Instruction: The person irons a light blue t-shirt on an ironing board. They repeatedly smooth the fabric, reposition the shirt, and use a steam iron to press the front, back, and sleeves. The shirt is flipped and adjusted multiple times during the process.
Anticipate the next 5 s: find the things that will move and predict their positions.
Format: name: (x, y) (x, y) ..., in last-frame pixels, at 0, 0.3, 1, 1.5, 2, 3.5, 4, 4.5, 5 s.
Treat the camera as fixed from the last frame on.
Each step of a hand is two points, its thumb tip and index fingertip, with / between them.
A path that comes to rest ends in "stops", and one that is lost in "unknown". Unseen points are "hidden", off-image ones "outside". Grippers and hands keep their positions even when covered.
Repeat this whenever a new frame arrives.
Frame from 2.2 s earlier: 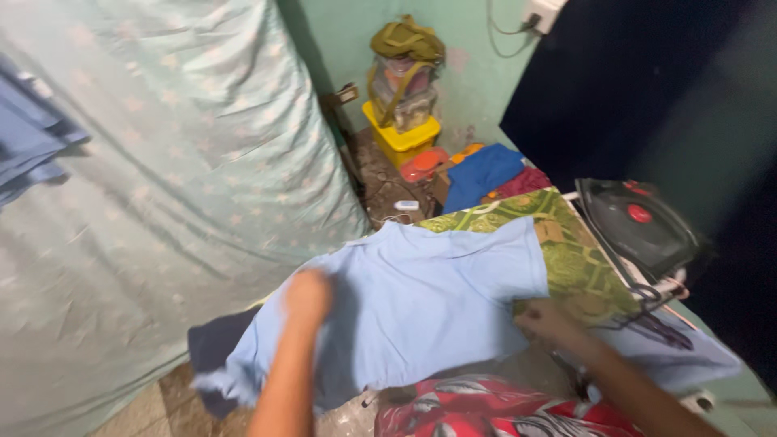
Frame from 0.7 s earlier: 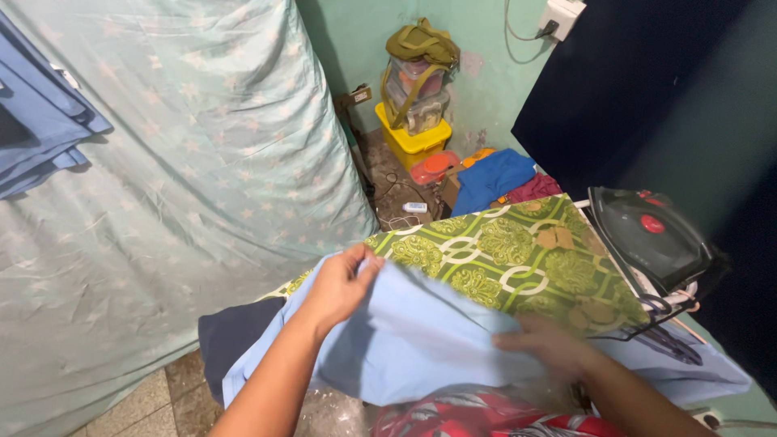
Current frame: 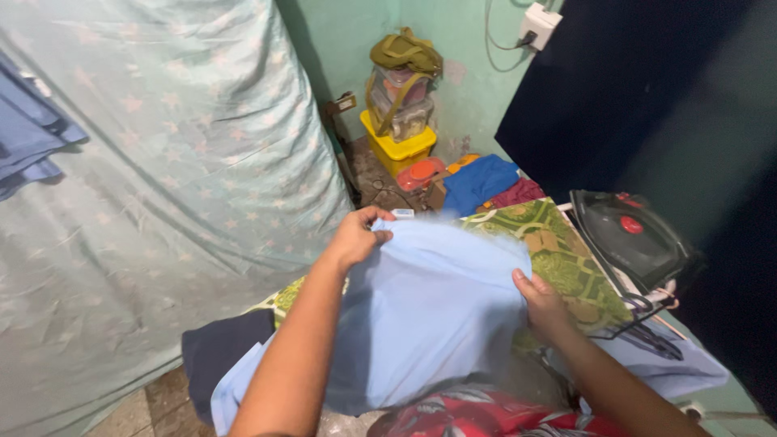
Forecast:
light blue t-shirt: (419, 316) (420, 322) (387, 320) (377, 315) (385, 335) (350, 345) (376, 335) stops
black steam iron with red dial: (629, 240) (629, 240) (629, 240) (628, 243) (561, 249) (422, 292) (463, 267) (466, 252) (455, 269)
left hand: (391, 238)/(390, 224) (399, 267)/(394, 254) (464, 274)/(455, 251) (514, 302)/(505, 263) (377, 273)/(369, 265) (364, 278)/(356, 270) (364, 278)/(357, 271) (366, 288)/(372, 267) (365, 283)/(371, 267)
right hand: (514, 278)/(505, 279) (494, 315)/(492, 323) (500, 309)/(502, 305) (636, 215)/(663, 209) (560, 233)/(565, 223) (417, 279)/(431, 272) (458, 241)/(473, 237) (460, 224)/(479, 239) (445, 244)/(462, 249)

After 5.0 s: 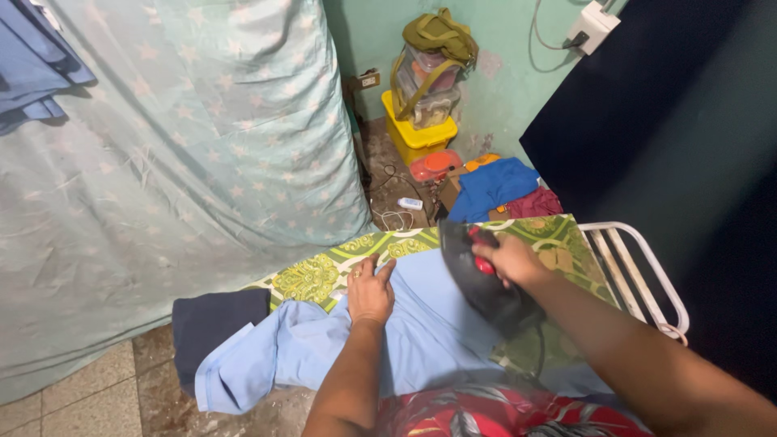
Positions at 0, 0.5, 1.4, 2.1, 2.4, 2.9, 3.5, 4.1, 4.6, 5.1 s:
light blue t-shirt: (391, 334) (391, 340) (389, 333) (392, 335) (387, 334) (412, 331) (430, 343) (143, 362) (422, 315) (437, 336)
black steam iron with red dial: (486, 277) (443, 279) (509, 317) (508, 295) (592, 347) (677, 277) (685, 274) stops
left hand: (385, 277)/(394, 260) (385, 276)/(386, 259) (385, 278)/(387, 261) (393, 271)/(385, 261) (385, 268)/(377, 259) (436, 267)/(430, 259) (467, 291)/(452, 279) (191, 346)/(176, 295) (537, 385)/(535, 370) (406, 300)/(393, 290)
right hand: (475, 248)/(489, 256) (432, 258)/(444, 262) (505, 294)/(516, 275) (494, 268)/(507, 268) (572, 321)/(577, 309) (661, 248)/(688, 241) (509, 255)/(505, 242) (449, 93)/(430, 68) (533, 268)/(519, 249) (513, 346)/(526, 347)

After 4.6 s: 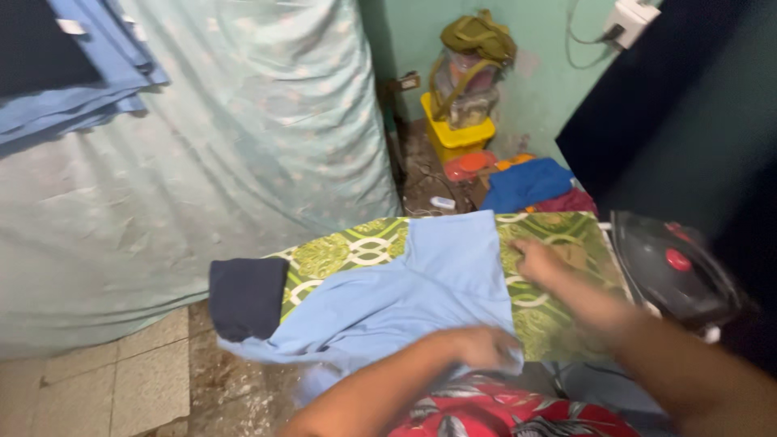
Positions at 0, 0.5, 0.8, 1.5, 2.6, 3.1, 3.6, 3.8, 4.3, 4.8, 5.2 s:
light blue t-shirt: (407, 297) (425, 322) (428, 318) (427, 321) (409, 318) (412, 316) (403, 327) (405, 322) (402, 328) stops
black steam iron with red dial: (670, 269) (670, 269) (670, 269) (655, 278) (475, 293) (478, 270) (429, 289) (396, 260) (397, 273) (403, 287) (417, 293)
left hand: (507, 369)/(511, 357) (396, 284)/(386, 275) (394, 283)/(387, 281) (387, 291)/(383, 287) (376, 284)/(376, 283) (377, 284)/(377, 282) (377, 283)/(377, 281) (375, 280)/(376, 280) (372, 295)/(366, 287) (365, 296)/(361, 292) (364, 295)/(358, 291)
right hand: (523, 264)/(512, 245) (501, 338)/(514, 341) (489, 318)/(496, 315) (645, 249)/(686, 243) (478, 267)/(496, 254) (481, 236)/(501, 249) (436, 272)/(453, 258) (398, 237)/(421, 233) (400, 258)/(420, 248) (408, 276)/(426, 259) (425, 287)/(439, 270)

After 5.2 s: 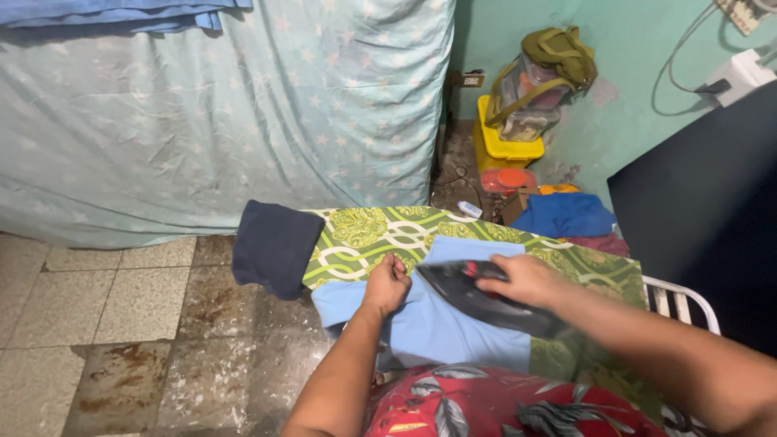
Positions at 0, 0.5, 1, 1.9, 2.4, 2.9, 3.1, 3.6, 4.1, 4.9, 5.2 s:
light blue t-shirt: (435, 325) (440, 318) (437, 319) (437, 327) (433, 326) (435, 319) (435, 319) (446, 305) (466, 315) (534, 351) (514, 269)
black steam iron with red dial: (488, 295) (472, 248) (478, 277) (468, 285) (459, 283) (478, 276) (460, 257) (538, 299) (644, 322) (725, 331) (725, 331)
left hand: (405, 278)/(400, 272) (405, 278)/(402, 272) (408, 281)/(407, 277) (405, 277)/(405, 275) (403, 277)/(401, 275) (414, 274)/(405, 272) (410, 273)/(405, 272) (432, 282)/(415, 280) (446, 308)/(424, 294) (534, 285)/(534, 297) (552, 191)/(572, 210)
right hand: (480, 287)/(495, 274) (458, 216)/(476, 217) (467, 254)/(482, 248) (458, 271)/(474, 255) (450, 268)/(468, 257) (469, 248)/(489, 244) (450, 231)/(468, 225) (539, 260)/(564, 261) (649, 281)/(663, 292) (598, 326)/(593, 314) (509, 378)/(505, 360)

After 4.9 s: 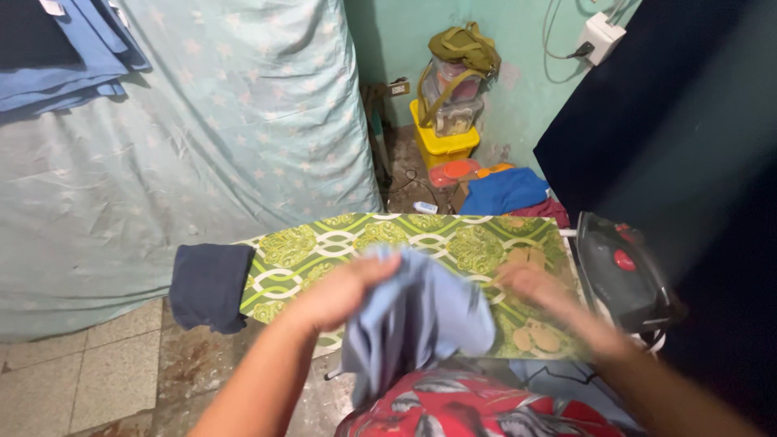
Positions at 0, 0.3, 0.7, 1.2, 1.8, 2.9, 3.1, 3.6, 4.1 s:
light blue t-shirt: (410, 316) (402, 251) (383, 315) (391, 282) (395, 280) (388, 303) (402, 330) (421, 257) (414, 286)
left hand: (395, 258)/(411, 270) (345, 174)/(384, 186) (216, 219)/(257, 221) (271, 272)/(264, 279) (274, 287)/(277, 291) (246, 292)/(261, 291) (225, 287)/(245, 281) (254, 202)/(275, 202) (297, 272)/(301, 276)
right hand: (509, 288)/(509, 278) (443, 354)/(441, 339) (560, 334)/(560, 320) (527, 327)/(533, 330) (503, 295)/(514, 306) (544, 331)/(530, 339) (595, 315)/(584, 310) (600, 221)/(592, 225) (530, 302)/(524, 304)

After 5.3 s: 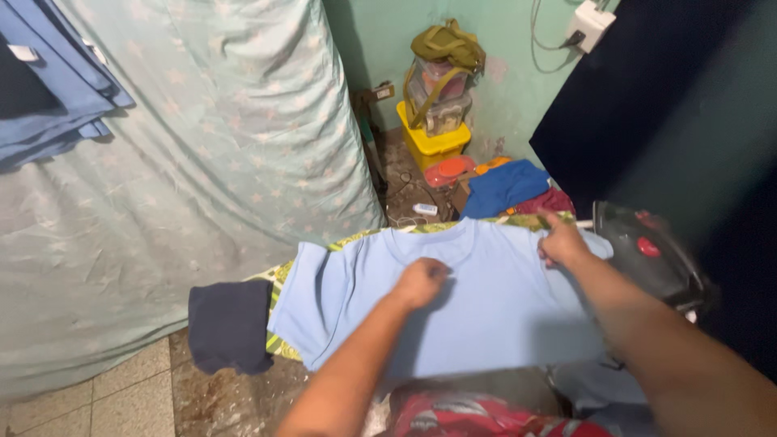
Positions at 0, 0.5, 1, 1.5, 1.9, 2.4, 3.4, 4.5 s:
light blue t-shirt: (443, 303) (426, 303) (430, 302) (422, 298) (433, 299) (421, 304) (412, 303) (413, 298)
black steam iron with red dial: (649, 255) (649, 255) (649, 255) (649, 255) (642, 255) (617, 256) (510, 258) (529, 301)
left hand: (443, 279)/(442, 273) (479, 264)/(479, 240) (479, 240)/(471, 230) (467, 225)/(458, 222) (492, 252)/(492, 232) (474, 270)/(474, 244) (455, 265)/(458, 255) (456, 266)/(459, 258)
right hand: (544, 247)/(538, 216) (544, 242)/(545, 233) (500, 269)/(495, 257) (501, 265)/(504, 243) (644, 231)/(672, 227) (617, 248)/(622, 252) (507, 226)/(516, 248) (535, 258)/(534, 284)

